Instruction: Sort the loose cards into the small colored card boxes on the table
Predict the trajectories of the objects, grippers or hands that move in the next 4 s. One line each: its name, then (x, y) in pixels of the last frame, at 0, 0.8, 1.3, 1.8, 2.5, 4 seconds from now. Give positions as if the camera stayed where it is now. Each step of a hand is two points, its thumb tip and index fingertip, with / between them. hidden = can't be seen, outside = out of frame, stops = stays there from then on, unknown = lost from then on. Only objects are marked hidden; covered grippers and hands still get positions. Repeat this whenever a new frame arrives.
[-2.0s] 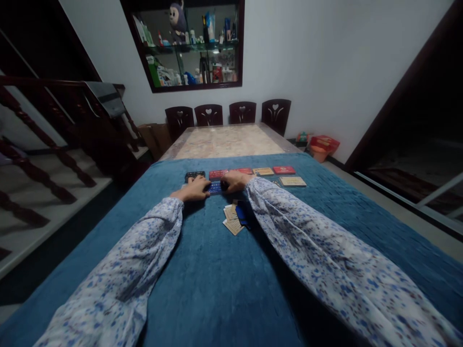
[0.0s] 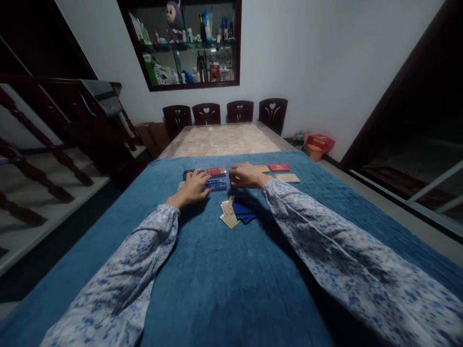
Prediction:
left hand: (209, 190)/(213, 179) (236, 209)/(241, 202) (240, 218)/(243, 210) (239, 215)/(243, 211) (235, 206)/(241, 203) (236, 214)/(241, 195)
right hand: (233, 179)/(231, 181) (259, 200)/(255, 198) (258, 216)/(250, 208) (257, 212)/(252, 210) (258, 201)/(251, 201) (256, 210)/(244, 194)

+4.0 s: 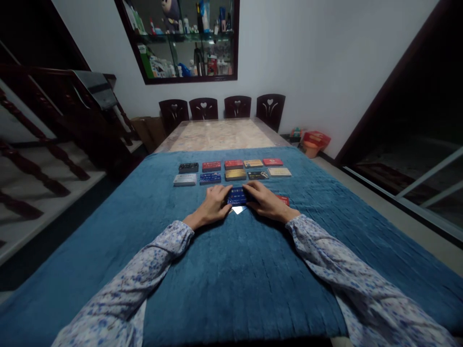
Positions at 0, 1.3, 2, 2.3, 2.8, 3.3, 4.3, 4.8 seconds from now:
blue card: (237, 196) (219, 188) (208, 177) (207, 176) (207, 176) (207, 176) stops
left hand: (229, 205)/(235, 187) (214, 196)/(218, 184) (204, 185)/(207, 178) (202, 183)/(207, 176) (203, 184)/(206, 180) (200, 186)/(207, 182) (203, 183)/(210, 174) (215, 187)/(223, 184)
right hand: (249, 202)/(237, 186) (231, 194)/(224, 187) (220, 183)/(216, 179) (220, 180)/(214, 176) (221, 181)/(214, 177) (222, 181)/(214, 178) (220, 176)/(215, 173) (236, 179)/(236, 184)

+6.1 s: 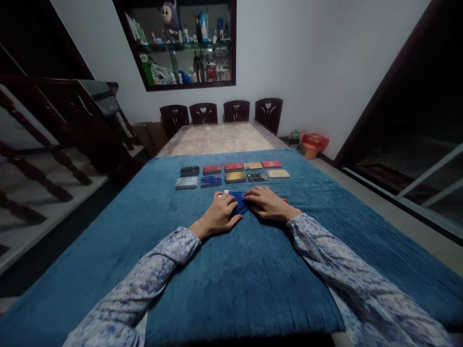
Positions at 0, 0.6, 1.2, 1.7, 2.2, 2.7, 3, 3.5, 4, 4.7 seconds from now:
blue card: (239, 201) (239, 197) (238, 199) (238, 196) (239, 198) (238, 199) (237, 199) (238, 200) (230, 195) (212, 182)
left hand: (241, 216)/(239, 209) (235, 206)/(240, 205) (227, 200)/(236, 192) (228, 204)/(236, 188) (230, 207)/(236, 189) (231, 208)/(235, 192) (230, 207)/(233, 198) (230, 209)/(232, 198) (222, 202)/(224, 192) (205, 190)/(207, 181)
right hand: (251, 207)/(241, 202) (251, 199)/(242, 200) (250, 198)/(240, 191) (252, 200)/(238, 187) (248, 203)/(238, 188) (246, 204)/(237, 192) (246, 208)/(240, 195) (247, 209)/(241, 198) (240, 202)/(237, 195) (223, 189)/(221, 182)

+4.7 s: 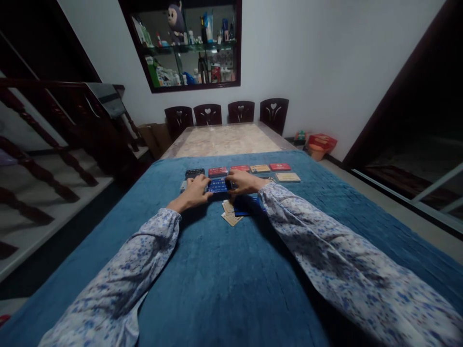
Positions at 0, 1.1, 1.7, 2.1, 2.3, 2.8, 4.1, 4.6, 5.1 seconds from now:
left hand: (211, 193)/(213, 184) (210, 190)/(211, 186) (210, 190)/(214, 184) (209, 190)/(213, 185) (209, 190)/(213, 184) (220, 195)/(225, 189) (239, 213)/(242, 209) (234, 204)/(240, 203) (231, 204)/(241, 194)
right hand: (229, 192)/(227, 185) (226, 188)/(222, 184) (227, 188)/(223, 185) (227, 188)/(223, 185) (227, 188)/(222, 184) (242, 188)/(236, 183) (255, 211)/(253, 210) (258, 199)/(253, 200) (258, 199)/(249, 197)

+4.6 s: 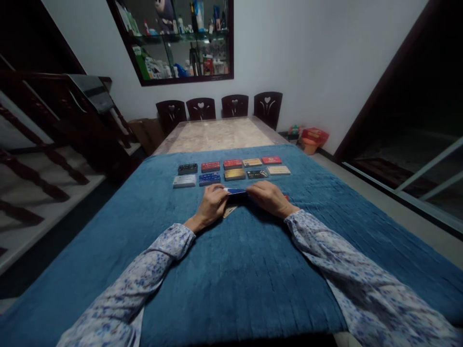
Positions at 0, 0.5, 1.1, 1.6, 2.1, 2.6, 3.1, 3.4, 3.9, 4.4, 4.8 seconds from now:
blue card: (237, 192) (236, 196) (236, 195) (235, 194) (234, 195) (233, 197) (228, 194) (221, 189) (210, 180) (207, 177) (208, 177)
left hand: (226, 197)/(231, 196) (223, 198)/(233, 188) (223, 200)/(232, 186) (226, 202)/(229, 185) (228, 205)/(231, 187) (226, 205)/(229, 190) (221, 202)/(224, 188) (214, 197)/(218, 184) (204, 188)/(208, 178) (203, 184)/(205, 176) (203, 185)/(205, 179)
right hand: (249, 192)/(244, 193) (248, 192)/(241, 190) (251, 198)/(236, 185) (247, 199)/(236, 184) (245, 201)/(237, 186) (243, 203)/(235, 191) (237, 202)/(230, 192) (230, 196)/(224, 187) (222, 187)/(217, 180) (219, 181)/(215, 176) (221, 181)/(215, 178)

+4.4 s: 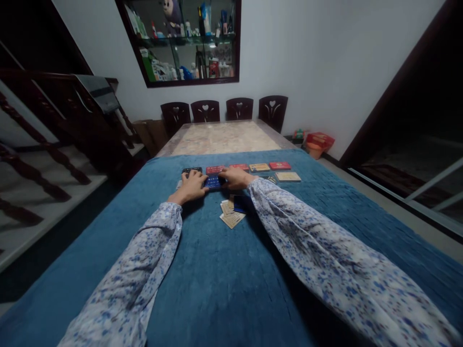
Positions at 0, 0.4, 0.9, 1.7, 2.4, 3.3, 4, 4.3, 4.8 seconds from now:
blue card: (239, 205) (239, 205) (239, 205) (239, 205) (239, 205) (239, 205) (249, 204) (249, 204) (248, 200)
left hand: (208, 189)/(210, 180) (207, 189)/(210, 183) (208, 189)/(210, 184) (207, 189)/(210, 183) (207, 189)/(211, 180) (229, 198)/(233, 196) (236, 211)/(242, 204) (237, 211)/(242, 205) (235, 204)/(241, 202)
right hand: (225, 186)/(220, 180) (226, 186)/(221, 183) (226, 185)/(220, 183) (227, 187)/(219, 183) (225, 187)/(219, 182) (261, 199)/(256, 198) (257, 215)/(253, 205) (256, 215)/(253, 206) (256, 204)/(256, 207)

